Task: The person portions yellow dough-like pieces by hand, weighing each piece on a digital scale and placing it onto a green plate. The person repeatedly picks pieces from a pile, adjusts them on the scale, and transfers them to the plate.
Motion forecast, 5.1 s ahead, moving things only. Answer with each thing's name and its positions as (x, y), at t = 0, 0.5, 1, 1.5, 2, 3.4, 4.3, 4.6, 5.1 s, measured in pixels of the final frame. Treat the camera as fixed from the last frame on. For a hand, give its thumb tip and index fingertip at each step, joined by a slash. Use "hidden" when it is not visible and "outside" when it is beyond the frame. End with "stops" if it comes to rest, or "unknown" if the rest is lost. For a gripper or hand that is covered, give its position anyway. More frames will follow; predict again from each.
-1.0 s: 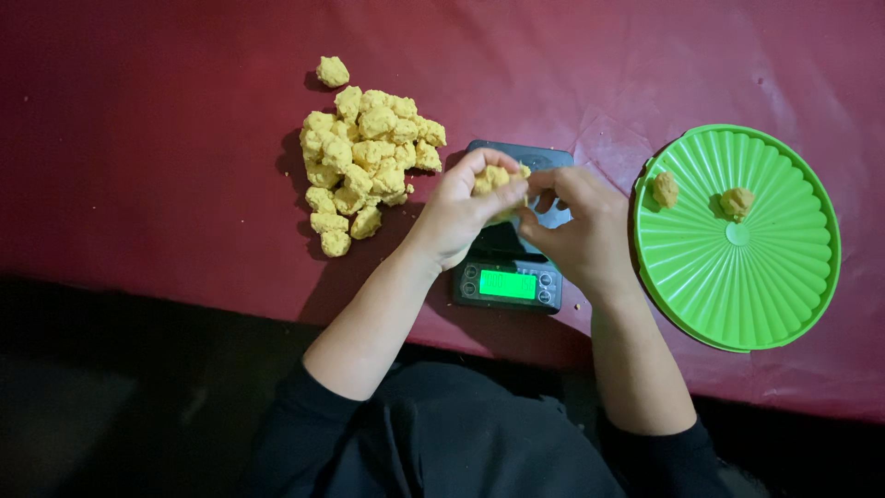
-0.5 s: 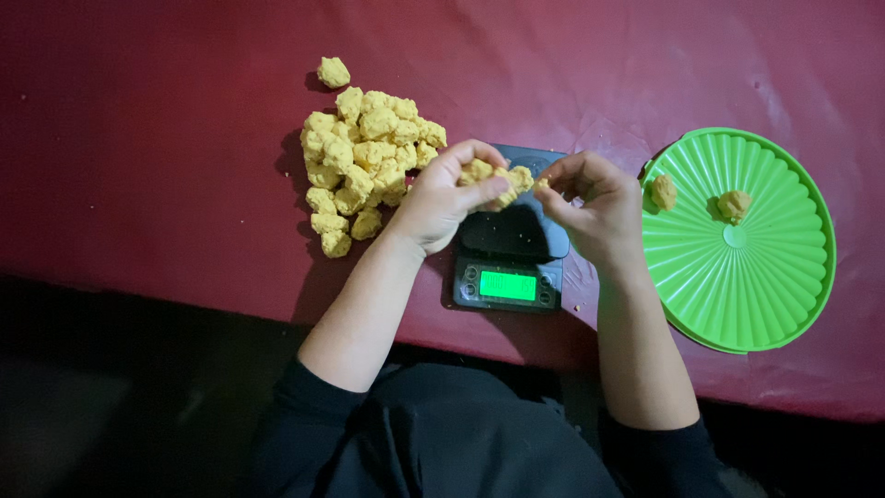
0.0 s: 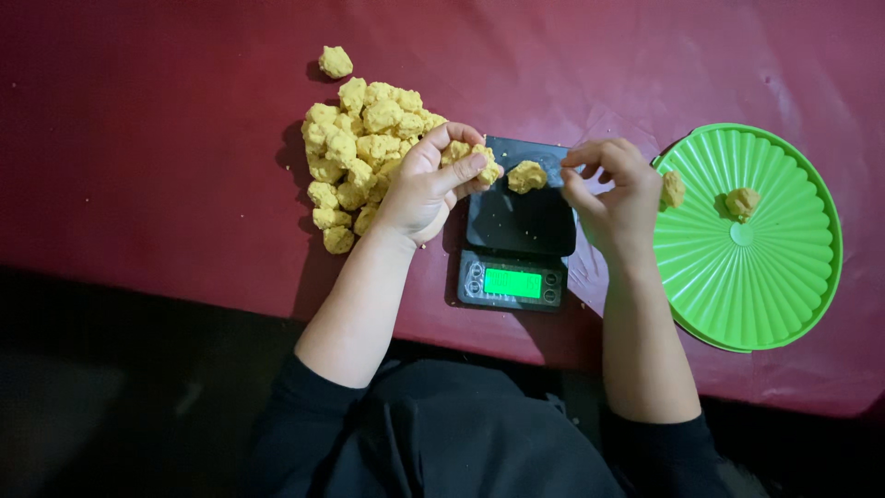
yellow dough ball: (526, 176) (526, 176) (531, 169) (612, 203) (706, 242) stops
yellow dough lump: (473, 162) (475, 165) (472, 165) (487, 178) (508, 186) (526, 202) stops
small yellow dough scrap: hidden hidden hidden hidden hidden (518, 178) (485, 156) (497, 170) (503, 175)
left hand: (486, 155)/(480, 142) (487, 158)/(482, 144) (484, 159)/(478, 145) (499, 188)/(500, 163) (526, 202)/(540, 173) (528, 188)/(530, 163) (493, 157)/(491, 140) (508, 177)/(505, 156) (528, 210)/(522, 189)
right hand: (565, 172)/(565, 163) (571, 174)/(572, 162) (520, 180)/(520, 154) (725, 158)/(716, 197) (732, 200)/(737, 186) (545, 194)/(552, 176) (576, 182)/(573, 177) (565, 190)/(557, 175) (526, 204)/(512, 202)

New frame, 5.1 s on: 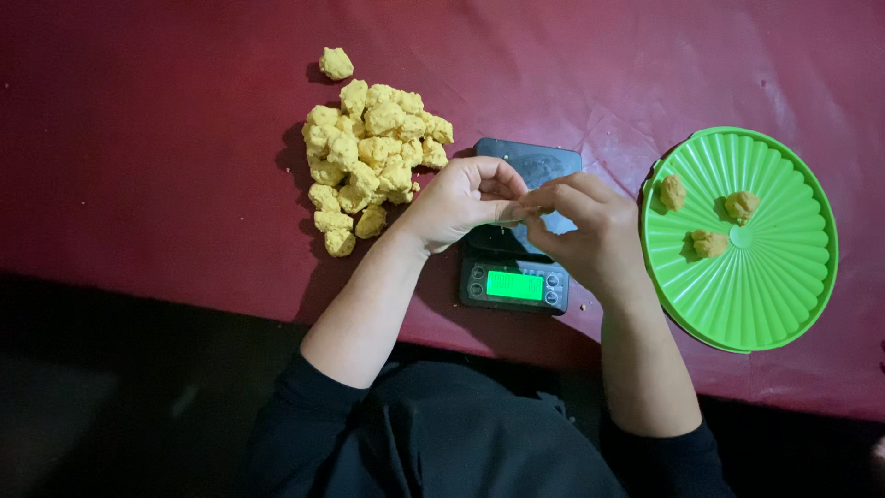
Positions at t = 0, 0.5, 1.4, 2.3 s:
left hand: (531, 213)/(526, 191) (520, 189)/(514, 171) (515, 189)/(510, 170) (528, 220)/(531, 214)
right hand: (530, 207)/(517, 205) (543, 200)/(532, 198) (504, 224)/(526, 191) (753, 147)/(746, 158)

